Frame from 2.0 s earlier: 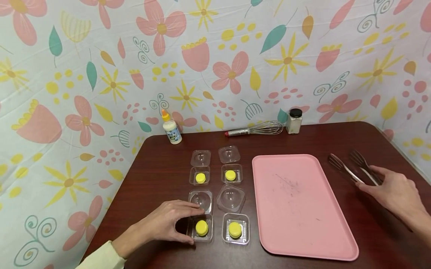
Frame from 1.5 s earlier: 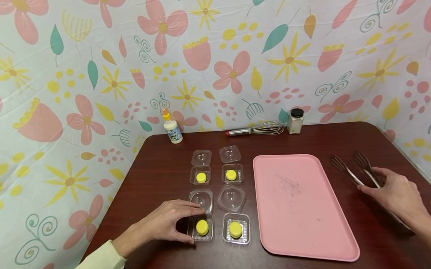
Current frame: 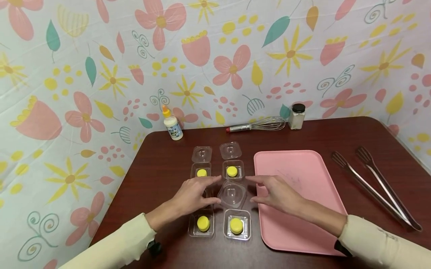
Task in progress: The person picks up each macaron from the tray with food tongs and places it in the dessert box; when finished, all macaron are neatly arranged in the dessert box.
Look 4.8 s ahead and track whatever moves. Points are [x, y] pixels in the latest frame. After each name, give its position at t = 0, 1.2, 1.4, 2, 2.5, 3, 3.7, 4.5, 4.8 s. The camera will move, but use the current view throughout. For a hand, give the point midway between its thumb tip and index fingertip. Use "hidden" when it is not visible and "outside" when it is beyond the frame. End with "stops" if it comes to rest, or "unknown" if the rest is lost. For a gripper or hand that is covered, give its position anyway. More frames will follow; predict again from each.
clear plastic domed lid: [232, 195] [231, 195] [231, 196] [231, 193] [231, 189] [232, 185] [234, 183] [234, 179] [233, 179]
left hand: [228, 189] [231, 192] [231, 192] [231, 191] [231, 186] [233, 183] [233, 183] [233, 180] [230, 179]
right hand: [255, 188] [247, 191] [247, 191] [247, 189] [246, 186] [249, 178] stops

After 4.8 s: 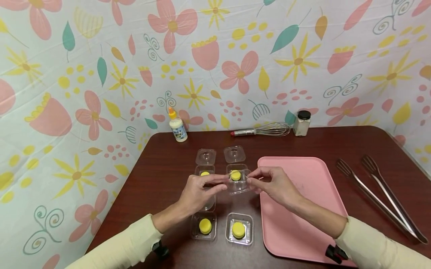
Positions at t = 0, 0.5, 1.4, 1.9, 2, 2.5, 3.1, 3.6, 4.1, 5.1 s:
clear plastic domed lid: [238, 182] [236, 184] [238, 186] [239, 191] [239, 193] [240, 199] [240, 220] [239, 227] stops
left hand: [235, 183] [233, 186] [235, 190] [239, 193] [239, 193] [239, 199] [240, 218] [239, 228] [239, 229] [230, 199]
right hand: [255, 180] [252, 182] [249, 184] [249, 188] [249, 189] [249, 197] [251, 217] [250, 227] [248, 228] [248, 201]

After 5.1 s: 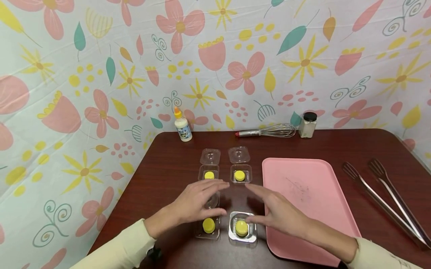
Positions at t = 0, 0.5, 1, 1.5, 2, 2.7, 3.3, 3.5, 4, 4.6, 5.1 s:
left hand: [235, 199] [232, 165] [235, 152] [238, 151] [240, 153] [241, 151] [242, 151] [243, 152] [244, 152] [244, 154] [244, 159]
right hand: [252, 201] [255, 172] [258, 154] [256, 151] [253, 151] [253, 149] [258, 147] [258, 148] [258, 151] [259, 156] [252, 159]

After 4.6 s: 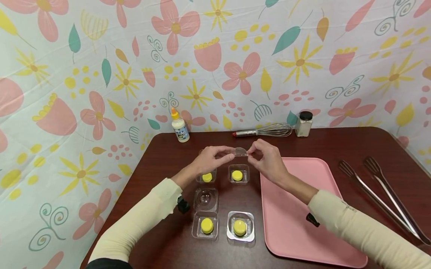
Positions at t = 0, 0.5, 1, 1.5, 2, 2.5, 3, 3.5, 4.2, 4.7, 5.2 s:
clear plastic domed lid: [240, 153] [238, 160] [238, 170] [238, 173] stops
left hand: [241, 153] [241, 158] [241, 168] [242, 172] [242, 173] [242, 173] [237, 165] [213, 147] [206, 156] stops
right hand: [256, 156] [249, 159] [250, 168] [249, 172] [249, 173] [248, 174] [247, 166] [234, 154] [224, 156] [222, 156] [222, 152]

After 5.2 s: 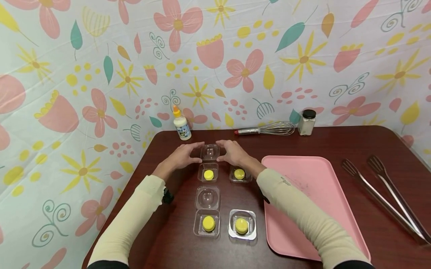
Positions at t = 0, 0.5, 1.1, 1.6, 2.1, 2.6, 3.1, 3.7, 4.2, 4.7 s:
clear plastic domed lid: [210, 152] [210, 148] [217, 151] [220, 152] [214, 152] [213, 157] [210, 161] [209, 170] stops
left hand: [210, 152] [210, 149] [218, 150] [219, 150] [216, 151] [216, 157] [213, 160] [211, 169] stops
right hand: [224, 151] [222, 145] [232, 146] [234, 146] [230, 151] [225, 156] [221, 159] [218, 169] stops

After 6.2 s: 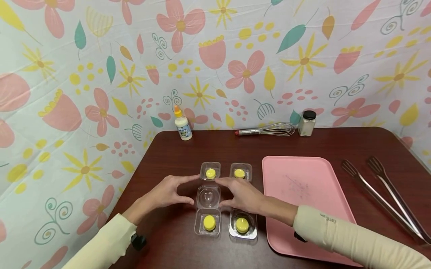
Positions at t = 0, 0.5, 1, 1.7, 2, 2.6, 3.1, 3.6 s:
right hand: [224, 192] [223, 197] [222, 196] [221, 194] [220, 193] [221, 189] [225, 179] [227, 180]

